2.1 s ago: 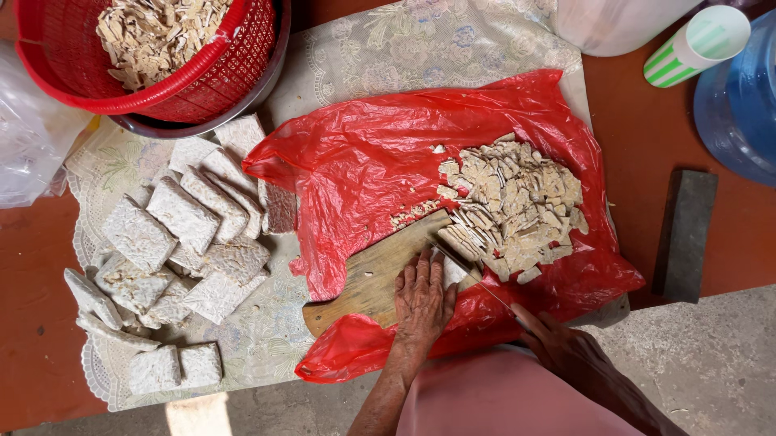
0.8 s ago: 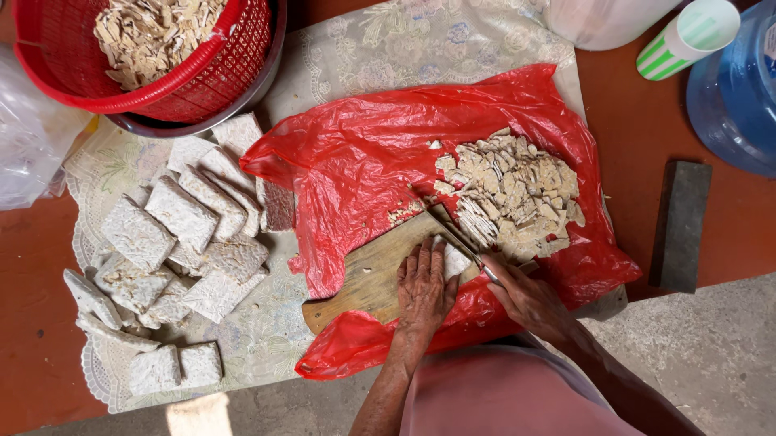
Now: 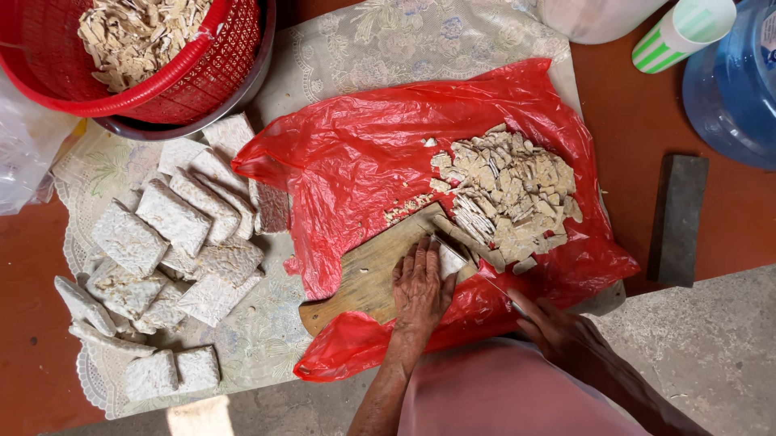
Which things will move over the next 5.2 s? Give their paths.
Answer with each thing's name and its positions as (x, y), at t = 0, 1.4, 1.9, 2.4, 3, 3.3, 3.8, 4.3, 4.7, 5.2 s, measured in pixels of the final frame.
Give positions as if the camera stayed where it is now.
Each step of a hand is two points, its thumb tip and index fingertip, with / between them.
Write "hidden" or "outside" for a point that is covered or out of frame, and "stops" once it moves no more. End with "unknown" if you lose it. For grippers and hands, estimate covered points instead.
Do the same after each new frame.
kitchen knife: (485, 275) (476, 276) (479, 278) (473, 259) (470, 261) (462, 263) (476, 281) (471, 271) (456, 260) (455, 262)
left hand: (452, 274)/(433, 239) (449, 279)/(433, 247) (452, 278)/(434, 247) (450, 279)/(433, 249) (449, 278)/(432, 250) stops
right hand: (520, 320)/(510, 284) (516, 326)/(505, 289) (515, 317)/(503, 282) (501, 307)/(494, 272) (496, 301)/(487, 266) (500, 312)/(490, 289) (515, 326)/(504, 290) (503, 311)/(492, 276) (486, 297)/(476, 265) (495, 308)/(482, 276)

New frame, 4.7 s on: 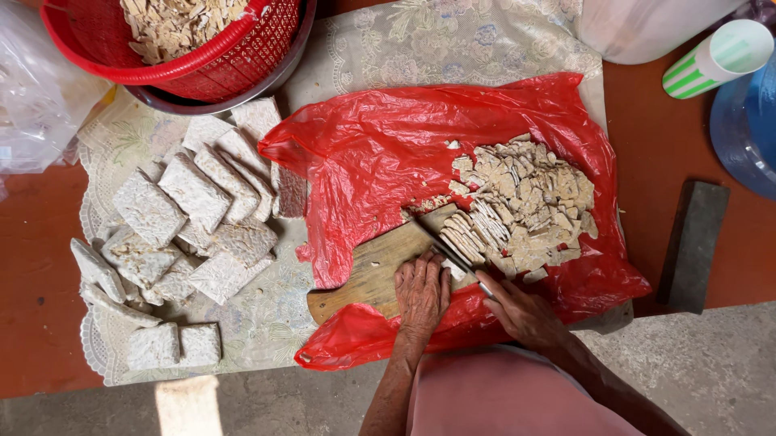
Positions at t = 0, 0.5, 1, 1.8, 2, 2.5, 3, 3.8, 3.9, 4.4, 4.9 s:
kitchen knife: (463, 265) (462, 267) (472, 278) (459, 264) (472, 276) (452, 261) (481, 248) (488, 239) (507, 221) (487, 242) (480, 239)
left hand: (447, 270)/(441, 255) (447, 270)/(439, 259) (448, 270)/(440, 261) (446, 267)/(440, 259) (446, 266)/(439, 259) (446, 266)/(439, 258) (401, 254)/(400, 247) (427, 249)/(426, 240) (434, 253)/(433, 242) (261, 230)/(243, 235) (262, 231)/(253, 238)
right hand: (489, 305)/(483, 272) (496, 316)/(487, 283) (504, 329)/(497, 293) (485, 305)/(480, 272) (505, 325)/(499, 289) (478, 300)/(473, 267) (503, 291)/(496, 258) (510, 282)/(512, 251) (522, 269)/(528, 241) (501, 285)/(508, 253) (496, 283)/(501, 252)

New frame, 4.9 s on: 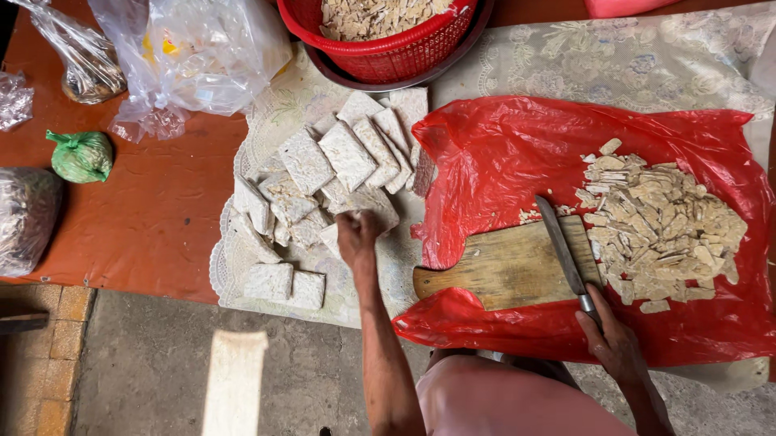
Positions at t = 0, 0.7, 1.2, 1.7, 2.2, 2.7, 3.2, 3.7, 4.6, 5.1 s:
kitchen knife: (570, 266) (562, 270) (557, 273) (569, 277) (565, 285) (561, 288) (580, 293) (581, 296) (535, 285) (583, 282)
brown-speckled white tempeh block: (376, 208) (374, 212) (375, 232) (516, 270) stops
left hand: (367, 207)/(355, 212) (351, 191)/(352, 197) (361, 232)/(363, 247) (512, 249)/(513, 244) (489, 243)/(491, 242) (483, 257)/(486, 234) (509, 291)/(510, 248) (498, 297)/(518, 263) (505, 287)/(496, 263) (490, 285)/(467, 264)
right hand: (580, 313)/(590, 285) (581, 313)/(586, 285) (578, 316)/(579, 286) (589, 324)/(587, 292) (588, 328)/(586, 298) (586, 332)/(586, 301) (603, 338)/(603, 304) (607, 346)/(607, 309) (570, 328)/(558, 292) (608, 329)/(604, 291)

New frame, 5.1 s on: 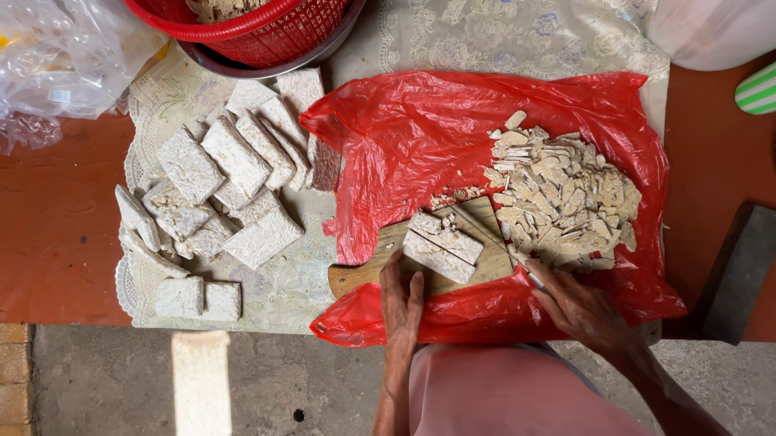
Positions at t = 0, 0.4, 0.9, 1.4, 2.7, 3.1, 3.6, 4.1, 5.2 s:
kitchen knife: (510, 254) (501, 272) (496, 245) (508, 274) (524, 286) (523, 287) (527, 291) (516, 279) (499, 261)
brown-speckled white tempeh block: (443, 247) (442, 246) (438, 246) (443, 240) (462, 245) (466, 241) (470, 247) stops
left hand: (419, 269)/(398, 248) (431, 233)/(406, 207) (423, 245)/(397, 220) (459, 248)/(425, 212) (457, 277)/(455, 233) (476, 258)/(451, 217) (477, 263)/(461, 222) (477, 262)/(462, 226) (475, 261)/(457, 228)
right hand: (535, 298)/(529, 261) (534, 321)/(527, 287) (530, 289)/(520, 250) (543, 329)/(533, 287) (549, 332)/(548, 296) (543, 336)/(545, 301) (548, 330)/(544, 294) (548, 332)/(544, 293) (530, 317)/(527, 288)

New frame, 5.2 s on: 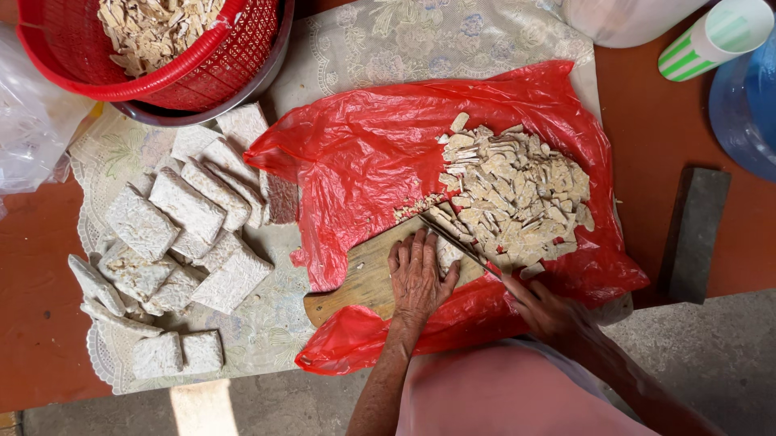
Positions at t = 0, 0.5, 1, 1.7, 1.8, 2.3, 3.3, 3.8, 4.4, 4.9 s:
right hand: (517, 308)/(509, 280) (510, 305)/(500, 271) (532, 320)/(520, 283) (526, 316)/(516, 285) (508, 302)/(499, 273) (515, 310)/(505, 286) (518, 311)/(504, 275) (510, 302)/(499, 266) (501, 292)/(491, 259) (491, 288)/(482, 257)

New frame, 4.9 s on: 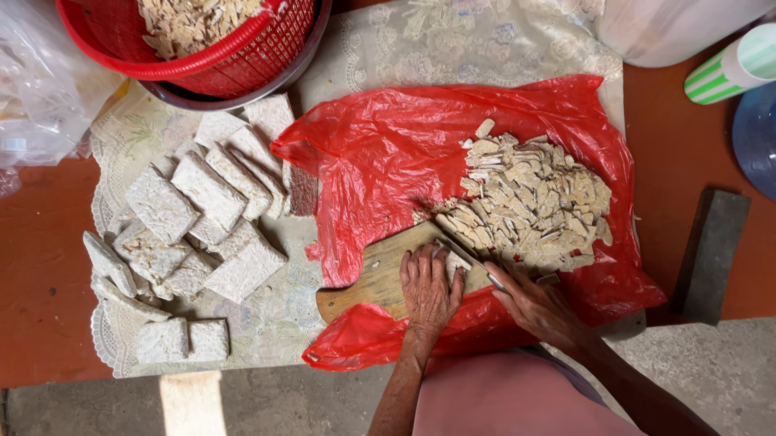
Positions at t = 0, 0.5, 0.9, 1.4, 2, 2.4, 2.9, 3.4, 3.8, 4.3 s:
kitchen knife: (477, 260) (467, 260) (473, 271) (467, 275) (493, 247) (479, 257) (485, 267) (482, 273) (481, 257) (476, 260)
left hand: (460, 270)/(443, 249) (458, 270)/(443, 250) (450, 268)/(441, 251) (453, 291)/(438, 257) (462, 279)/(453, 242) (460, 280)/(452, 243) stops
right hand: (499, 296)/(492, 265) (492, 298)/(485, 267) (502, 313)/(491, 279) (503, 322)/(492, 289) (513, 292)/(513, 257) (505, 305)/(500, 269) (513, 314)/(506, 282) (522, 324)/(512, 287) (501, 293)/(495, 262) (496, 297)/(492, 265)

